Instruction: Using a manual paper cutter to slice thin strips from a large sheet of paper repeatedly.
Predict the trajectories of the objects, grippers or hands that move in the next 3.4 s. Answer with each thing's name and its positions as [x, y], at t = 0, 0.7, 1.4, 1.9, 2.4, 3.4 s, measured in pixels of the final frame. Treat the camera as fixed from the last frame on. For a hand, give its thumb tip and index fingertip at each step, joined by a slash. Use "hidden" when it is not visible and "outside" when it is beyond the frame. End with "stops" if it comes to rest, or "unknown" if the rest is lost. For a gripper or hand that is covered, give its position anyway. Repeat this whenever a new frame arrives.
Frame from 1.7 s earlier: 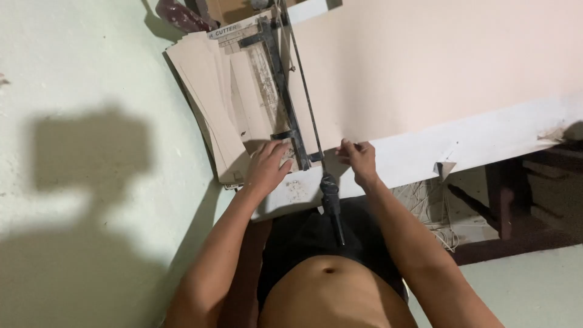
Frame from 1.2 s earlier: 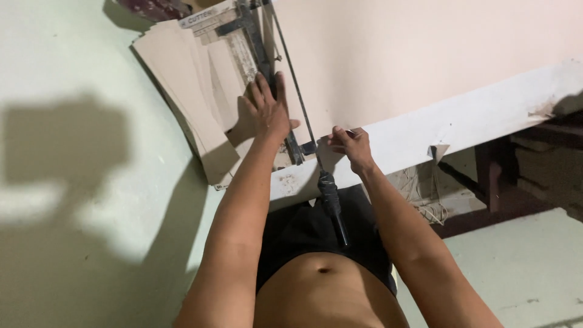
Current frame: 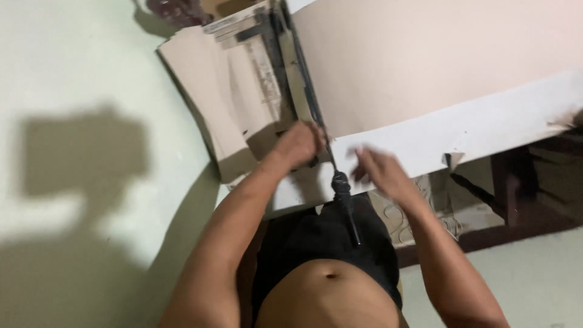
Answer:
large beige paper sheet: [433, 56] [444, 59] [455, 65] [441, 57] [432, 60] [444, 54]
thin beige paper strip: [297, 91] [220, 100] hidden hidden hidden hidden
left hand: [322, 141]/[322, 147] [239, 151]/[242, 149] [290, 151]/[289, 137] [317, 120]/[300, 80] [309, 129]/[295, 81] [264, 154]/[265, 161]
right hand: [350, 161]/[346, 153] [334, 140]/[329, 125] [382, 134]/[383, 135] [375, 124]/[372, 128] [342, 167]/[352, 143] [387, 120]/[397, 127]

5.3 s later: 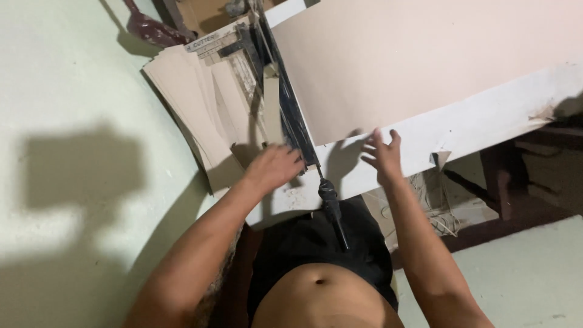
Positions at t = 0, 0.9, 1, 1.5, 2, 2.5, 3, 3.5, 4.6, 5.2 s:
large beige paper sheet: [419, 62] [415, 68] [411, 68] [418, 63] [418, 63] [428, 77] [415, 64] [405, 68] [420, 63] [420, 76]
paper cutter blade arm with black handle: [312, 146] [312, 146] [312, 146] [310, 133] [315, 145] stops
thin beige paper strip: [272, 111] [192, 118] [192, 118] [192, 118] [192, 118] [190, 122] hidden hidden hidden hidden
thin beige paper strip: hidden hidden hidden [287, 93] [278, 103] hidden hidden hidden hidden hidden
left hand: [291, 164]/[289, 170] [304, 134]/[280, 91] [298, 135]/[278, 90] [295, 135]/[279, 89] [299, 161]/[300, 167] [244, 147]/[194, 124] [233, 141]/[188, 123] [300, 138]/[280, 93] [273, 170]/[276, 173] [280, 150]/[281, 121]
right hand: [376, 129]/[389, 130] [363, 132]/[369, 128] [357, 134]/[360, 138] [327, 195]/[331, 165] [354, 168]/[350, 163] [390, 140]/[395, 142] [367, 137]/[370, 135] [359, 133]/[358, 140] [366, 147]/[372, 144] [367, 141]/[366, 152]

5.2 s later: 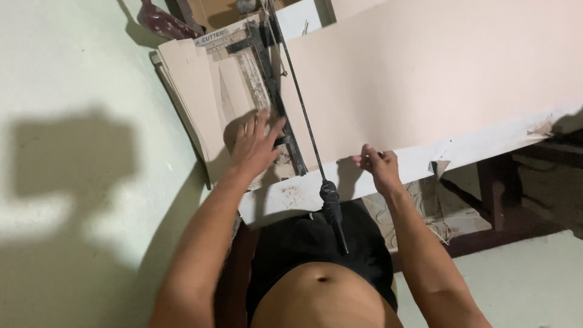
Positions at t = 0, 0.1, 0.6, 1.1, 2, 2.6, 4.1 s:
large beige paper sheet: [419, 84] [412, 76] [402, 66] [420, 65] [414, 74] [405, 71] [428, 69]
left hand: [278, 150]/[280, 121] [291, 140]/[281, 105] [295, 139]/[281, 96] [301, 137]/[300, 105] [257, 155]/[265, 140] [297, 140]/[283, 100] [228, 166]/[228, 163]
right hand: [365, 145]/[363, 156] [362, 139]/[359, 150] [313, 191]/[332, 157] [316, 211]/[336, 174] [362, 137]/[363, 136] [320, 194]/[335, 163] [360, 138]/[367, 138]

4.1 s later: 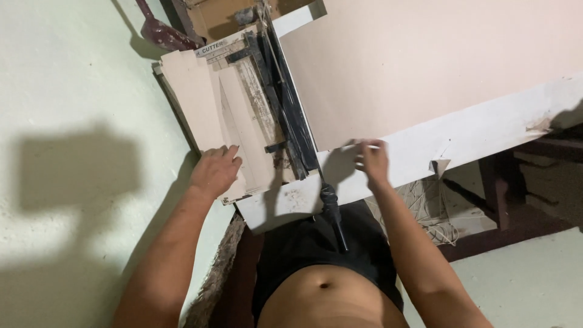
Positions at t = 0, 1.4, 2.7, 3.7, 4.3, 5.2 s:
large beige paper sheet: [424, 71] [416, 82] [413, 85] [416, 78] [416, 78] [403, 79]
thin beige paper strip: hidden hidden hidden [292, 106] [272, 114] [192, 129]
left hand: [232, 170]/[231, 167] [299, 144]/[283, 103] [262, 154]/[268, 142] [298, 139]/[284, 98] [280, 173]/[281, 176] [301, 142]/[285, 99]
right hand: [360, 140]/[367, 140] [321, 206]/[331, 177] [370, 148]/[375, 144] [324, 196]/[329, 171] [370, 147]/[373, 150] [356, 145]/[355, 149]

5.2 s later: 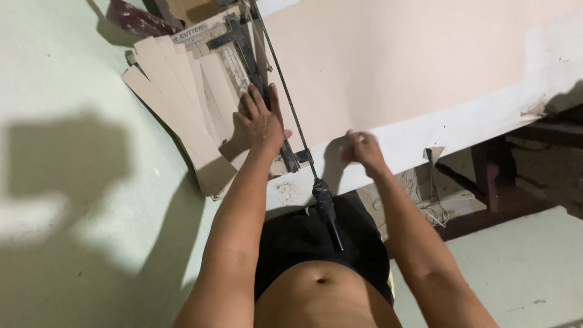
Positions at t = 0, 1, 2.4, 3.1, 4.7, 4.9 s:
large beige paper sheet: [396, 64] [412, 61] [387, 64] [392, 64] hidden hidden
left hand: [290, 133]/[271, 88] [294, 154]/[298, 150] [289, 130]/[268, 87] [289, 130]/[286, 97] [232, 149]/[194, 125] [246, 167]/[214, 142]
right hand: [348, 135]/[347, 138] [343, 178]/[340, 166] [346, 133]/[345, 142] [310, 207]/[327, 168] unknown

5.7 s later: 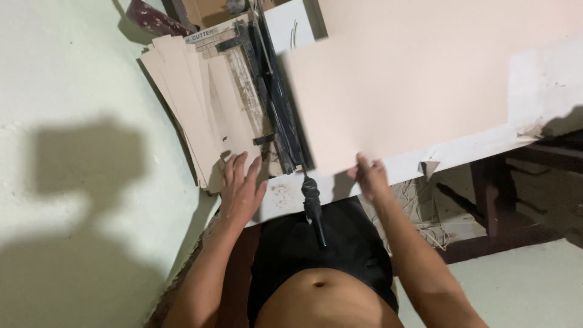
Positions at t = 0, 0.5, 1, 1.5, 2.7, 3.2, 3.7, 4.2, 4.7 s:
large beige paper sheet: [401, 91] [374, 76] [372, 72] [377, 72] [379, 95] [375, 84] [368, 80] [374, 74] [374, 74]
paper cutter blade arm with black handle: [299, 146] [299, 146] [299, 146] [302, 134] [301, 142] [301, 142] [301, 142] [300, 138] [303, 142]
thin beige paper strip: hidden hidden hidden [281, 92] [205, 118] hidden hidden hidden hidden
thin beige paper strip: hidden hidden hidden hidden hidden hidden hidden [284, 95] [205, 97]
left hand: [265, 180]/[259, 156] [281, 132]/[271, 98] [284, 128]/[269, 90] [285, 129]/[271, 82] [237, 180]/[238, 186] [273, 130]/[267, 94] [287, 132]/[270, 88] [286, 132]/[281, 91] [232, 159]/[235, 163]
right hand: [359, 153]/[362, 157] [328, 137]/[328, 141] [304, 168]/[316, 151] [306, 188]/[315, 167] [365, 148]/[370, 150] [353, 132]/[353, 133] [311, 173]/[321, 152] [300, 199]/[320, 167] [368, 125]/[381, 131]

